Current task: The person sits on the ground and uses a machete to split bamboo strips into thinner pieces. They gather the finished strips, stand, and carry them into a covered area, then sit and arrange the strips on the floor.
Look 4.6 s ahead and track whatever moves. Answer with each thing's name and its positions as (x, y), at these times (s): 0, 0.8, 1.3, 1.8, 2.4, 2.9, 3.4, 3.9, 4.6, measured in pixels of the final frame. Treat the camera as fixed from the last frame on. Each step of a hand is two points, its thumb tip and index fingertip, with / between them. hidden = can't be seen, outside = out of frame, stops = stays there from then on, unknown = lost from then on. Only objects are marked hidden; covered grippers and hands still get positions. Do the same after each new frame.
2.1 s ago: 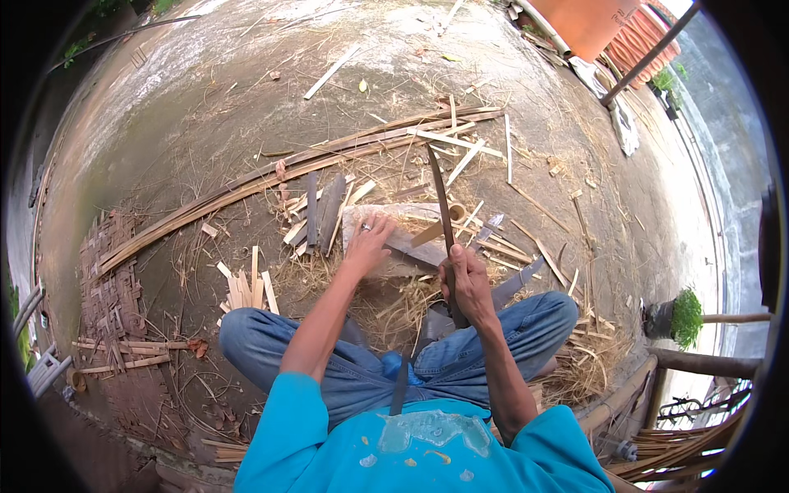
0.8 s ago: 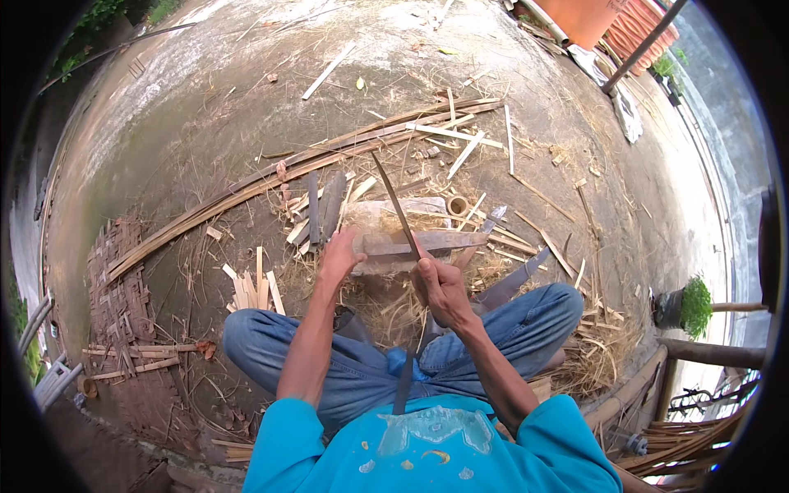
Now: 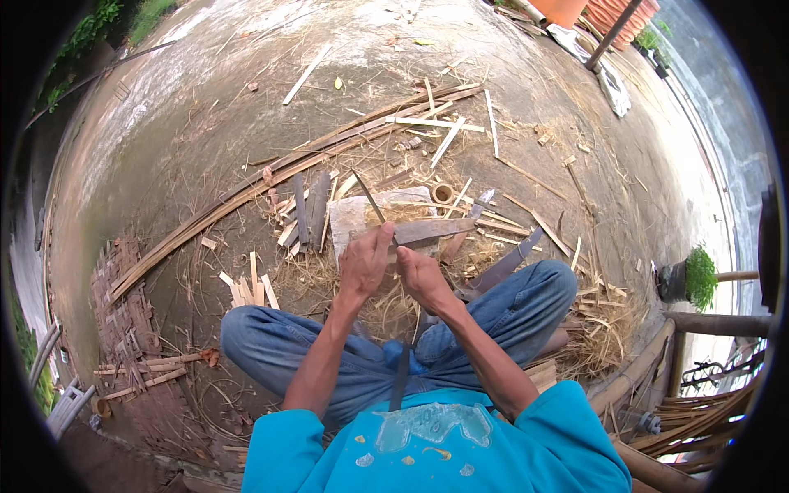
machete with wooden handle: (383, 222) (389, 251) (375, 273) (388, 266) (403, 263) (401, 260) (373, 258) (404, 241) (397, 234)
left hand: (387, 225)/(387, 245) (316, 241)/(317, 260) (320, 240)/(323, 255) (326, 244)/(325, 248) (333, 244)/(330, 247) (334, 238)/(338, 237) (337, 232)/(342, 236) (326, 239)/(336, 232) (352, 240)/(365, 250)
right hand: (399, 250)/(401, 272) (397, 267)/(394, 295) (384, 286)/(389, 305) (395, 283)/(399, 302) (411, 279)/(417, 299) (413, 278)/(417, 302) (390, 280)/(392, 304) (401, 267)/(403, 277) (390, 269)/(397, 257)

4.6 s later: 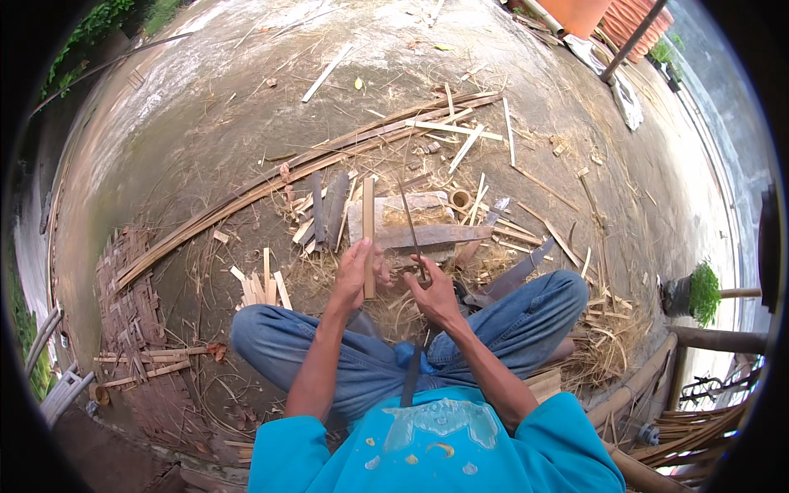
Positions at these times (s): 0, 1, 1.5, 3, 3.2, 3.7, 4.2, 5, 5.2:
machete with wooden handle: (414, 238) (427, 231) (403, 262) (422, 255) (421, 257) (420, 246) (408, 249) (419, 219) (414, 219)
single flat bamboo strip: (369, 237) (391, 239) (368, 256) (365, 237) (365, 235) (364, 244) (377, 226) (402, 228) (409, 227)
left hand: (371, 242)/(383, 252) (385, 260)/(383, 269) (363, 269)/(354, 256) (339, 231)/(343, 249) (341, 228)/(344, 237) (348, 228)/(359, 225) (376, 243)/(389, 255) (393, 256)/(406, 269) (399, 255)/(411, 268)
right hand: (406, 273)/(413, 261) (450, 261)/(456, 250) (413, 294)/(420, 274) (404, 300)/(408, 272) (406, 303)/(410, 276) (403, 276)/(411, 270) (421, 274)/(428, 268) (428, 227)/(437, 228) (443, 192)/(432, 211)

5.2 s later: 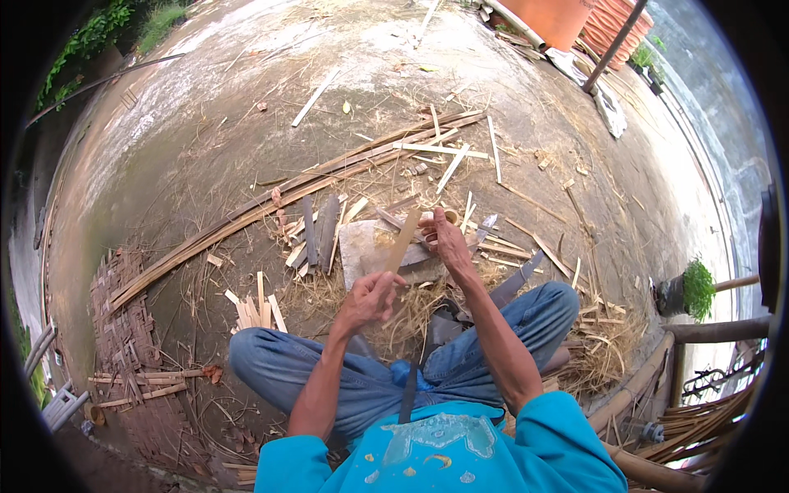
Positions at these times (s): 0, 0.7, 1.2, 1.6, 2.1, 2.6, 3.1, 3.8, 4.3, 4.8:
single flat bamboo strip: (401, 246) (406, 250) (375, 237) (392, 249) (391, 247) (395, 249) (370, 243) (406, 285) (418, 284) (187, 288)
left hand: (392, 274)/(404, 287) (393, 276)/(404, 287) (372, 265)/(386, 274) (386, 274)/(396, 282) (383, 272)/(395, 280) (387, 272)/(399, 281) (370, 264)/(380, 275) (398, 305)/(398, 316) (401, 298)/(398, 311) (205, 299)/(209, 301)
right hand: (433, 211)/(423, 230) (423, 229)/(419, 235) (421, 248)/(421, 246) (393, 233)/(403, 245) (408, 255)/(413, 257) (399, 236)/(408, 247) (411, 280)/(408, 294) (405, 284)/(404, 287) (413, 285)/(419, 298) (439, 280)/(432, 297)

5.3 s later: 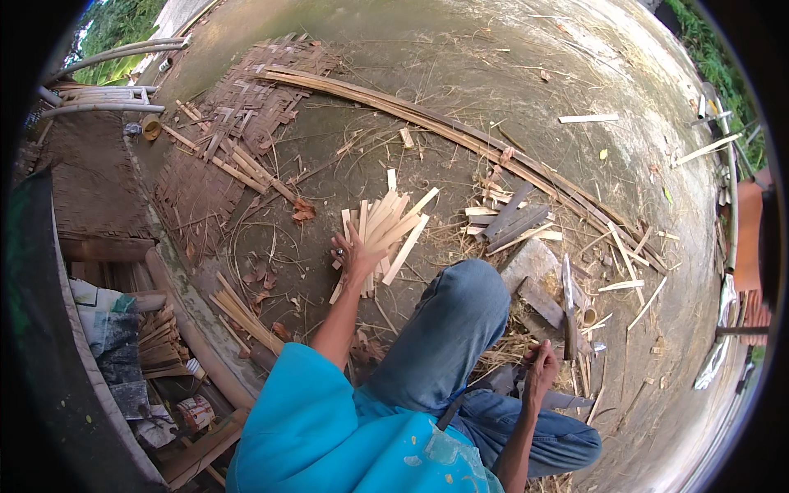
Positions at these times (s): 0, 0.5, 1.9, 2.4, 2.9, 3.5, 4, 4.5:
bundle of short bamboo strips: (376, 237) (374, 239) (373, 230) (376, 227) (351, 246) (468, 159) (581, 223) (595, 258)
left hand: (386, 254)/(344, 221) (379, 255)/(345, 221) (391, 255)/(352, 216) (388, 258)/(358, 213) (359, 256)/(326, 220) (471, 197)/(463, 144) (585, 254)/(591, 191) (591, 291)/(602, 266)
right hand: (548, 342)/(530, 350) (537, 344)/(521, 353) (527, 342)/(513, 351) (526, 343)/(512, 352) (533, 346)/(518, 355) (582, 218)/(558, 210) (610, 198)/(601, 197) (587, 260)/(591, 252)

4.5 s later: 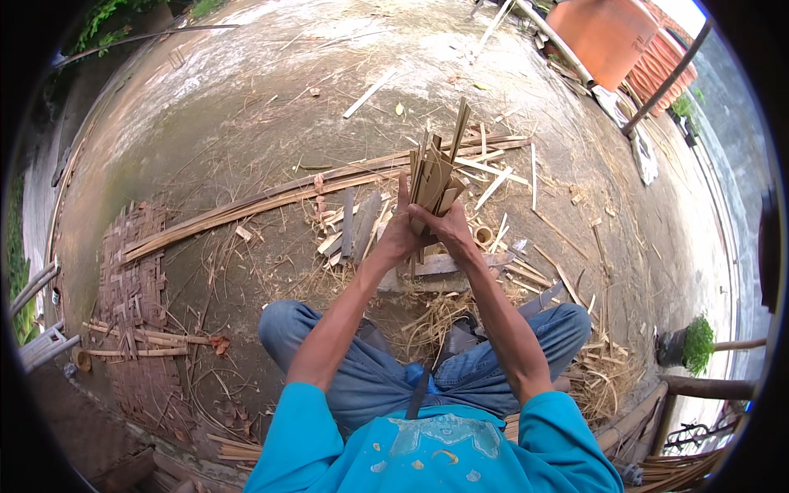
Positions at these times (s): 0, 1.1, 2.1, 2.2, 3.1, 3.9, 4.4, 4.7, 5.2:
bundle of short bamboo strips: (430, 197) (420, 220) (427, 239) (432, 239) (419, 225) (420, 227) (428, 244) (434, 251) (432, 235)
left hand: (441, 225)/(436, 199) (436, 236)/(426, 217) (445, 248)/(436, 234) (448, 250)/(435, 231) (424, 243)/(400, 217) (427, 250)/(403, 223) (443, 252)/(435, 235) (443, 251)/(447, 243) (450, 250)/(423, 229)
right hand: (411, 210)/(415, 199) (403, 202)/(412, 214) (510, 194)/(502, 187) (500, 187)/(497, 181) (478, 193)/(478, 197) (505, 191)/(506, 209) (488, 199)/(475, 196) (454, 210)/(441, 214) (435, 233)/(432, 233)

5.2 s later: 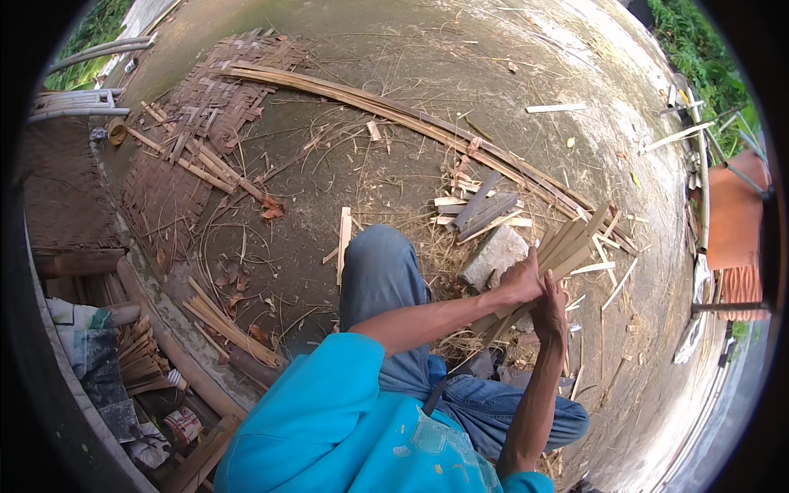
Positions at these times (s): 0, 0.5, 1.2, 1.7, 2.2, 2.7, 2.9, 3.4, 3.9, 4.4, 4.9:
bundle of short bamboo strips: (542, 269) (548, 305) (564, 349) (551, 348) (546, 351) (543, 331) (537, 337) (546, 278) (523, 248) (515, 215) (498, 242)
few pale bamboo strips: (345, 244) (345, 244) (349, 247) (341, 241) (276, 206) (537, 267) (523, 311) hidden hidden hidden hidden
left hand: (547, 293)/(536, 257) (550, 330)/(554, 271) (345, 264)/(336, 263) (344, 266)/(332, 263) (281, 217)/(281, 216) (519, 282)/(501, 294) (509, 321)/(494, 326) (547, 307)/(537, 269) (532, 283)/(531, 239) (531, 246)/(522, 220) (508, 211)/(506, 211)
right hand: (552, 272)/(542, 266) (560, 298)/(548, 286) (579, 338)/(572, 328) (568, 338)/(556, 329) (558, 342)/(545, 332) (565, 327)/(549, 304) (552, 333)/(539, 314) (528, 279)/(543, 270) (515, 261)/(541, 247) (499, 251)/(539, 227) (577, 240)/(571, 233)

